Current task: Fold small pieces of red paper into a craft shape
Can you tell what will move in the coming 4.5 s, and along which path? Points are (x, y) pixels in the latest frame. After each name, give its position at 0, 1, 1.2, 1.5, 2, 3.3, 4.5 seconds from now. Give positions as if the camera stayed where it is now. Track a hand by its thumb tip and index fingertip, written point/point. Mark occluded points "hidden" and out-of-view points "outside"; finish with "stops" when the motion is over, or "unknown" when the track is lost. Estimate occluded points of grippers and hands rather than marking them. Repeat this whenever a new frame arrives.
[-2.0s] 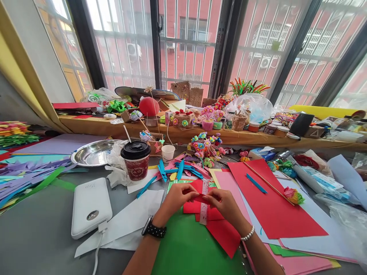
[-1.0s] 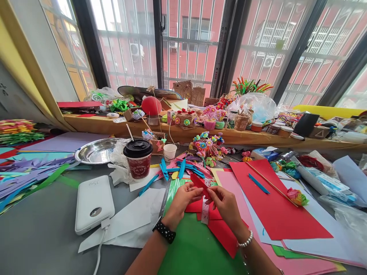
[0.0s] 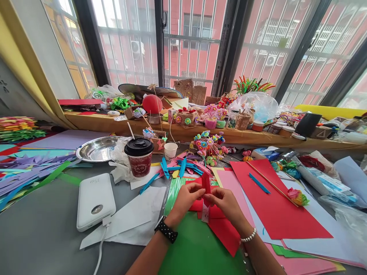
right hand: (206, 193)/(208, 200) (203, 199)/(207, 208) (204, 199)/(208, 208) (204, 199)/(208, 209) (204, 197)/(206, 204) (209, 193)/(203, 190) (208, 194)/(205, 185)

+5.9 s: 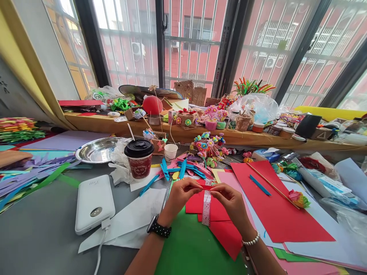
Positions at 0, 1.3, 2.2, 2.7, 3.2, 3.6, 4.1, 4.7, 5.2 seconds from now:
small red paper piece: (206, 188) (208, 192) (207, 188) (208, 189) (207, 193) (208, 194) (206, 190) (205, 190) (207, 196)
left hand: (201, 189)/(202, 189) (204, 192)/(207, 191) (202, 188)/(205, 188) (203, 189)/(205, 186) (203, 190)/(198, 182) (206, 194)/(204, 184) (199, 187)/(195, 180) (197, 187)/(192, 178) (202, 193)/(204, 186)

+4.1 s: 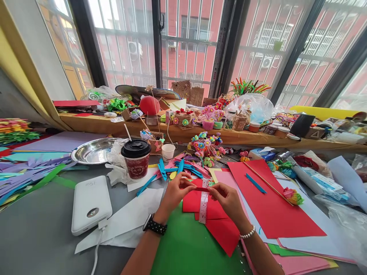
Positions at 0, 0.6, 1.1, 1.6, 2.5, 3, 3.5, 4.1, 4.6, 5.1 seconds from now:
small red paper piece: (202, 189) (201, 189) (203, 195) (179, 177) (167, 179) stops
small red paper piece: (192, 199) (192, 199) (192, 199) (192, 199) (193, 194) (190, 199) (198, 188) (194, 187) (193, 187) (203, 206)
left hand: (196, 187)/(192, 180) (194, 186)/(189, 178) (199, 192)/(200, 185) (177, 178)/(174, 176) (196, 201)/(195, 180) (189, 192)/(189, 182) (188, 178)/(186, 177) (198, 191)/(199, 194) (195, 184)/(196, 193) (204, 201)/(198, 214)
right hand: (210, 189)/(209, 194) (211, 188)/(210, 194) (208, 192)/(207, 196) (212, 189)/(208, 189) (201, 205)/(199, 189) (201, 204)/(199, 191) (205, 194)/(202, 185) (209, 196)/(198, 185) (207, 197)/(195, 189) (206, 192)/(202, 191)

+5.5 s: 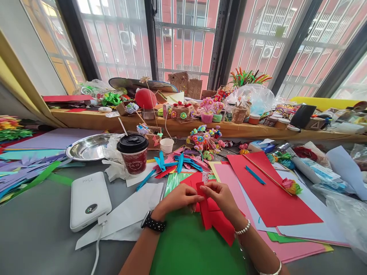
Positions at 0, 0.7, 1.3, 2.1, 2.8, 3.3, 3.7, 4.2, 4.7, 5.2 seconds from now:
small red paper piece: (204, 203) (208, 201) (208, 202) (200, 194) (201, 193) (200, 189) (197, 189) (200, 183) (200, 193) (201, 196)
left hand: (204, 199)/(196, 208) (209, 194)/(203, 198) (209, 194)/(206, 201) (200, 184)/(199, 189) (200, 184)/(198, 190) (199, 181)/(196, 188) (193, 176)/(193, 177) (200, 182)/(196, 187) (201, 190)/(202, 191) (200, 192)/(201, 195)
right hand: (203, 187)/(201, 192) (207, 183)/(206, 190) (206, 184)/(206, 191) (204, 190)/(202, 195) (203, 189)/(206, 197) (203, 189)/(206, 198) (202, 191)/(207, 199) (207, 184)/(205, 190) (203, 190)/(203, 196) (201, 193)/(201, 200)

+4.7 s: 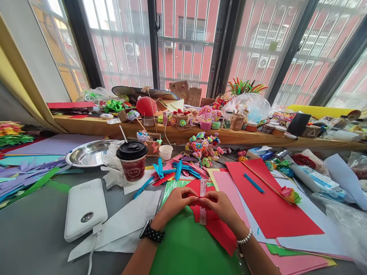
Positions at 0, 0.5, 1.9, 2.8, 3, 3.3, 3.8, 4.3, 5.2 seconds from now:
left hand: (199, 198)/(200, 200) (198, 200)/(199, 203) (197, 196)/(199, 201) (197, 196)/(195, 202) (198, 194)/(196, 201) (198, 194)/(196, 201) (198, 194)/(196, 202) (198, 193)/(196, 201) (195, 189)/(195, 195)

